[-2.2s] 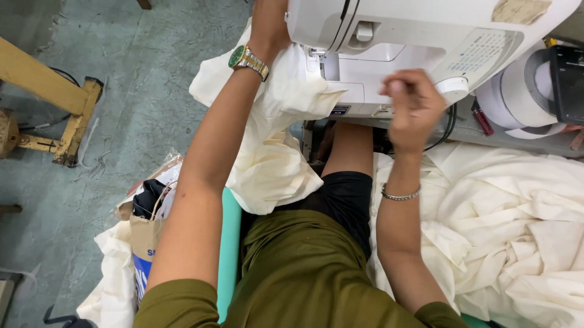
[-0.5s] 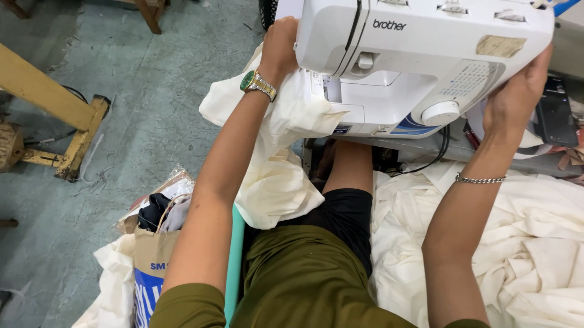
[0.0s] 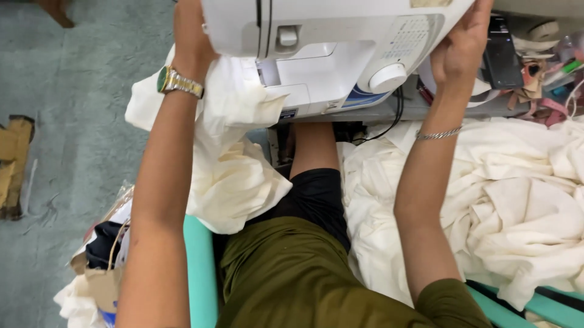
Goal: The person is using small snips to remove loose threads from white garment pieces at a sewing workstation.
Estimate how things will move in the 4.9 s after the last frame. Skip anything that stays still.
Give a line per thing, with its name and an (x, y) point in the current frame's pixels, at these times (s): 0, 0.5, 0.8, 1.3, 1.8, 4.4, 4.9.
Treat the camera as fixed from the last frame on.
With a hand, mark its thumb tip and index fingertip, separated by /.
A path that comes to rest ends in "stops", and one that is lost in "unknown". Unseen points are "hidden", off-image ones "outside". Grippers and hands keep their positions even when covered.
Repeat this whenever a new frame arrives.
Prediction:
white garment with blue and yellow logo: (233, 141) (236, 141) (228, 142) (224, 143) (224, 157) (233, 163) (233, 167)
left hand: (230, 29)/(215, 28) (219, 16)/(199, 25) (223, 22)/(202, 25) (173, 34)/(173, 56) (153, 102)/(162, 108) unknown
right hand: (443, 10)/outside (285, 68)/(276, 57) (273, 60)/(280, 74) (262, 101)/(281, 93) (268, 93)/(282, 100) (283, 99)/(279, 87) (282, 101)/(279, 88)

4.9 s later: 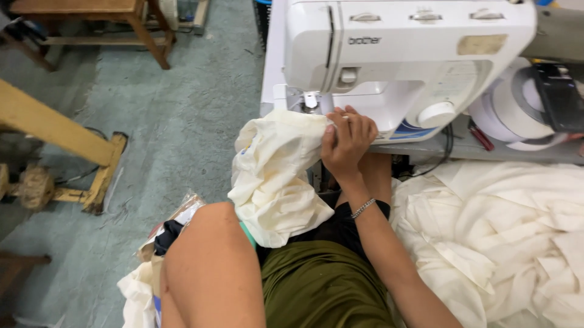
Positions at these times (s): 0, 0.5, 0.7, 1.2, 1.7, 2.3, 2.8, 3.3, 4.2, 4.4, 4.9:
white garment with blue and yellow logo: (278, 178) (279, 177) (278, 176) (279, 163) (283, 185) (292, 185) (284, 188) (287, 184) (291, 178) stops
right hand: (327, 124)/(326, 114) (328, 125)/(326, 115) (329, 125)/(327, 115) (331, 126)/(339, 112) (343, 151)/(348, 145) (319, 183)/(318, 187) (342, 145)/(346, 133) (317, 133)/(315, 112) (313, 123)/(315, 99) (313, 120)/(317, 98) (312, 118)/(317, 97)

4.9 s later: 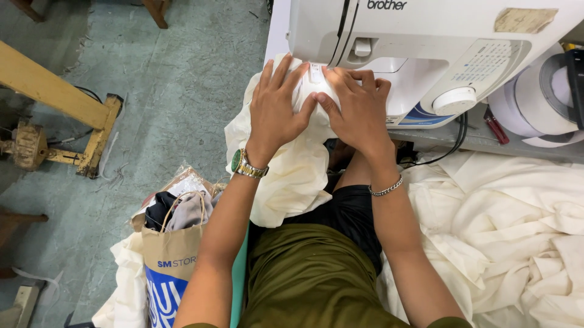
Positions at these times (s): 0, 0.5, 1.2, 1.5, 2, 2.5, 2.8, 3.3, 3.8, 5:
white garment with blue and yellow logo: (292, 157) (293, 156) (293, 155) (296, 154) (288, 151) (289, 149) (289, 148) (297, 151) (309, 155) (319, 146)
heap of white garment pieces: (508, 239) (508, 239) (508, 239) (508, 239) (508, 239) (508, 239) (508, 239) (508, 239) (508, 239) outside
left hand: (315, 95)/(306, 64) (316, 94)/(306, 64) (316, 92)/(305, 65) (317, 93)/(305, 64) (306, 63)/(304, 64) (294, 49)/(292, 61) (297, 62)/(289, 73) (309, 83)/(305, 66) (312, 81)/(309, 66) (320, 82)/(310, 69)
right hand: (318, 94)/(326, 70) (317, 93)/(335, 73) (317, 92)/(343, 56) (317, 93)/(339, 61) (326, 113)/(330, 85) (319, 119)/(326, 85) (314, 112)/(317, 92) (316, 103)/(312, 100) (320, 100)/(321, 103) outside

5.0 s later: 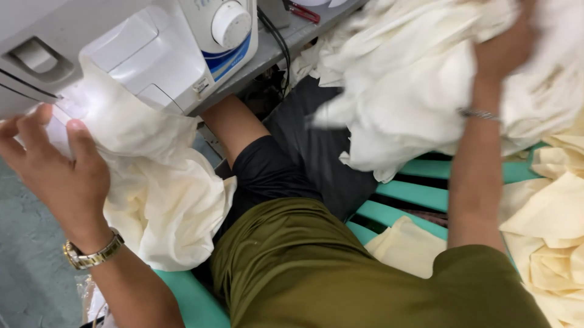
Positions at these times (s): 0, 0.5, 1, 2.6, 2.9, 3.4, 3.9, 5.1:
white garment with blue and yellow logo: (151, 173) (147, 174) (140, 190) (138, 189) (144, 185) (134, 190) (127, 197) (124, 201)
heap of white garment pieces: (438, 77) (443, 82) (432, 76) (348, 120) stops
left hand: (69, 121)/(49, 112) (63, 125)/(38, 112) (67, 130)/(43, 118) (63, 133)/(41, 117) (66, 134)/(46, 120) (64, 132)/(32, 120) (68, 125)/(41, 109) (75, 125)/(37, 106)
right hand: (443, 53)/(470, 29) (478, 44)/(516, 13) (372, 85)/(388, 61) (503, 4)/(550, 22) (223, 115)/(213, 82) (118, 125)/(88, 101) (95, 132)/(96, 128) (91, 126)/(102, 135)

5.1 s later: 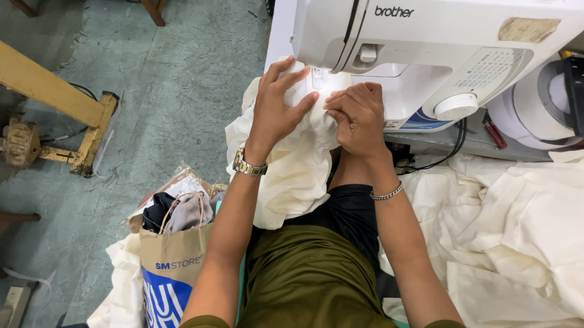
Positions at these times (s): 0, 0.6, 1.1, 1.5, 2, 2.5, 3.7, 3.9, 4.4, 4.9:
left hand: (316, 93)/(308, 68) (316, 97)/(309, 73) (315, 99)/(310, 76) (315, 101)/(310, 79) (316, 103)/(309, 84) (312, 96)/(306, 79) (310, 88)/(308, 67) (310, 87)/(308, 66) (311, 89)/(307, 66) (303, 86)/(302, 68)
right hand: (331, 102)/(327, 110) (330, 105)/(327, 114) (327, 108)/(328, 117) (331, 109)/(329, 121) (323, 119)/(326, 118) (325, 101)/(324, 92) (318, 97)/(322, 80) (318, 97)/(323, 78) (330, 97)/(333, 82) (507, 89)/(493, 95)

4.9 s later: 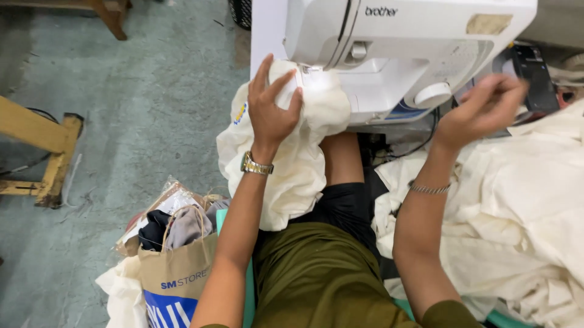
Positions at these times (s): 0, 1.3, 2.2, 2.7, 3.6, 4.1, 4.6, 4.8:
white garment with blue and yellow logo: (290, 150) (300, 147) (299, 150) (292, 149) (298, 168) (291, 174) (300, 186) (298, 186)
small red thread snips: (468, 117) (468, 117) (468, 117) (468, 117) (410, 156) (336, 150) (362, 161) (348, 178)
left hand: (299, 91)/(295, 74) (307, 91)/(299, 69) (296, 114)/(282, 85) (275, 94)/(265, 77) (303, 147)/(296, 153) (300, 142)/(296, 122) (314, 174)/(329, 152) (310, 178)/(328, 155)
right hand: (483, 77)/(470, 84) (350, 92)/(348, 74) (429, 124)/(429, 124) (457, 131)/(473, 119) (425, 146)/(423, 146) (317, 150)/(323, 138) (367, 164)/(347, 168) (337, 175)/(336, 183)

